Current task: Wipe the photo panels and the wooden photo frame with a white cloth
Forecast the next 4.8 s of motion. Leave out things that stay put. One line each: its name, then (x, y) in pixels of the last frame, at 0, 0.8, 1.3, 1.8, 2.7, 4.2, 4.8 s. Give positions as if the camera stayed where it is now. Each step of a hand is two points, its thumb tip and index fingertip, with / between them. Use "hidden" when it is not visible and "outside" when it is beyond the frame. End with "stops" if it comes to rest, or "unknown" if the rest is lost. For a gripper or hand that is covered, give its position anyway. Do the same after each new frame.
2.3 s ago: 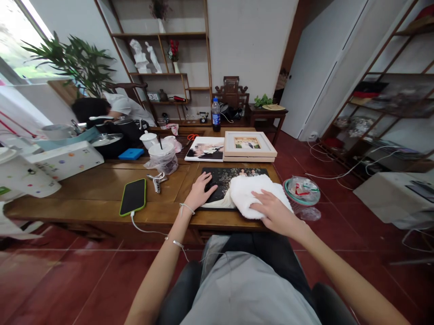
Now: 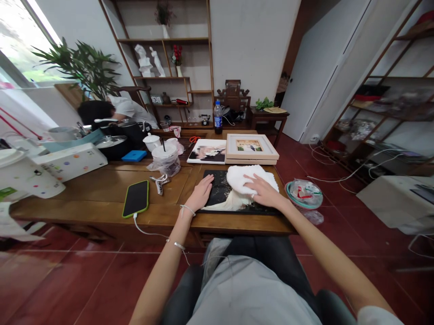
white cloth: (252, 180) (248, 200) (251, 177) (243, 198) (241, 204) (254, 177) (255, 174)
right hand: (254, 195)/(242, 190) (251, 222)/(235, 216) (248, 191)/(236, 185) (253, 218)/(237, 216) (238, 226)/(224, 221) (244, 182)/(239, 183) (250, 178)/(244, 176)

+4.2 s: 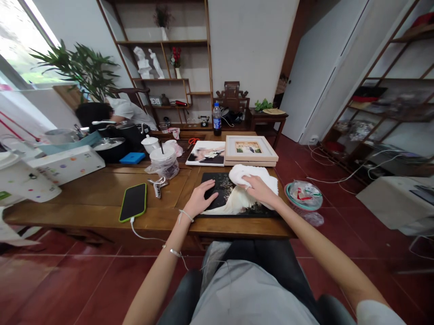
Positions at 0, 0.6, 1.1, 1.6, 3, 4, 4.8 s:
white cloth: (254, 180) (254, 176) (255, 192) (252, 179) (251, 192) (247, 184) (244, 173)
right hand: (243, 185)/(238, 185) (249, 181)/(243, 178) (249, 206)/(239, 200) (246, 190)/(239, 186) (253, 210)/(238, 206) (243, 199)/(232, 197) (237, 183)/(230, 179)

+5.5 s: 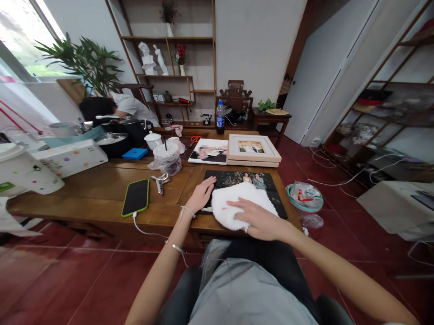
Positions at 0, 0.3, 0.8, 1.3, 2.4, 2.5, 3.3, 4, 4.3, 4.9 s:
white cloth: (243, 205) (242, 176) (242, 203) (245, 188) (229, 173) (223, 172) (279, 182) (258, 191) (256, 226) (263, 179)
right hand: (249, 226)/(233, 225) (238, 187)/(230, 186) (238, 224)/(224, 219) (237, 203)/(227, 196) (218, 174)/(216, 176) (212, 174)/(211, 175) (273, 178)/(267, 178) (265, 210)/(247, 204) (287, 249)/(261, 248) (271, 187)/(255, 185)

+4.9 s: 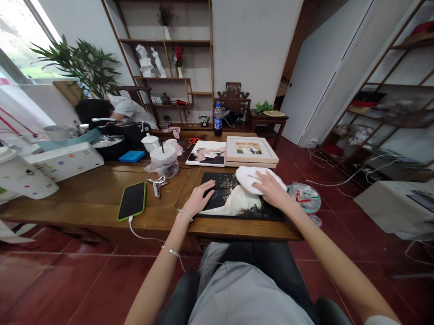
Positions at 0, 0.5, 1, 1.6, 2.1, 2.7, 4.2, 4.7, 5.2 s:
white cloth: (261, 181) (262, 208) (257, 186) (259, 187) (257, 198) (257, 204) (254, 184) (248, 190) (246, 195)
right hand: (268, 189)/(253, 187) (266, 228)/(245, 223) (260, 204)/(243, 198) (256, 205)/(242, 198) (260, 216)/(243, 208) (260, 226)/(244, 221) (253, 200)/(241, 194) (244, 208)/(231, 201) (245, 215)/(231, 207)

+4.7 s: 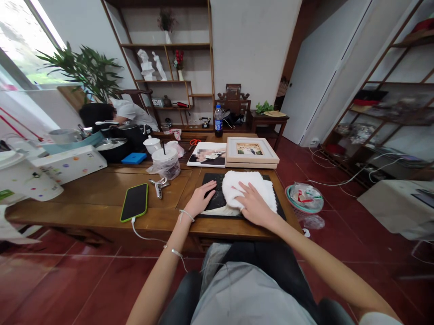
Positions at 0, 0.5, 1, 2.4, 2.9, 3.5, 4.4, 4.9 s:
white cloth: (249, 190) (247, 195) (248, 180) (244, 211) (245, 177) (244, 217) (230, 208) (267, 188)
right hand: (245, 208)/(232, 201) (246, 215)/(232, 208) (243, 195)/(232, 188) (245, 236)/(229, 230) (238, 188)/(231, 186) (248, 243)/(230, 238) (227, 233)/(215, 229) (261, 199)/(252, 194)

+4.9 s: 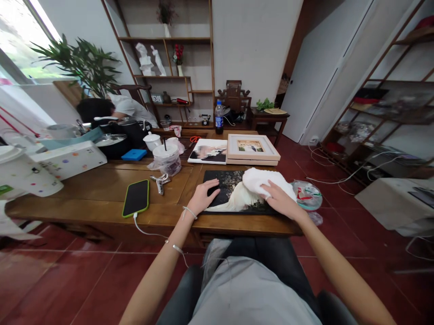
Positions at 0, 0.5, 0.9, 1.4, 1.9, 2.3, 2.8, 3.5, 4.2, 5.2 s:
white cloth: (269, 184) (225, 172) (264, 175) (242, 185) (274, 180) (255, 188) (268, 189) (238, 201) (280, 194) (265, 206)
right hand: (263, 195)/(254, 190) (214, 177)/(210, 179) (259, 181)/(251, 179) (236, 199)/(225, 192) (267, 187)/(259, 184) (247, 202)/(236, 195) (262, 201)/(251, 195) (232, 221)/(219, 214) (276, 204)/(268, 201) (270, 230)/(255, 227)

